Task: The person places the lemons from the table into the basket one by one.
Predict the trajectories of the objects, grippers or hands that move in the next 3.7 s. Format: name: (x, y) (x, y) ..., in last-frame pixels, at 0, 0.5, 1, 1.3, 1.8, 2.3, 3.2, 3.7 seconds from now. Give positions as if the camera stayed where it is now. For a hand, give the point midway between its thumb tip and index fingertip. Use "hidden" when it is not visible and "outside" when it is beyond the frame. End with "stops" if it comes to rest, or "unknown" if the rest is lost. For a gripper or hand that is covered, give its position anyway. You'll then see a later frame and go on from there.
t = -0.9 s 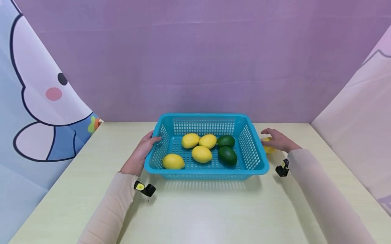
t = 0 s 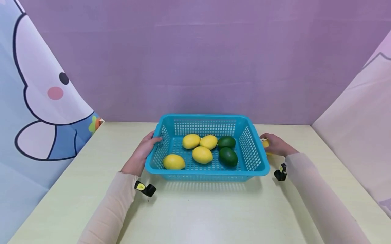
yellow lemon: (266, 146) (266, 146) (266, 146) (266, 146) (269, 142) (274, 132) (270, 119) (257, 117)
right hand: (259, 144) (259, 147) (260, 147) (260, 146) (262, 141) (266, 133) (262, 119) (249, 118)

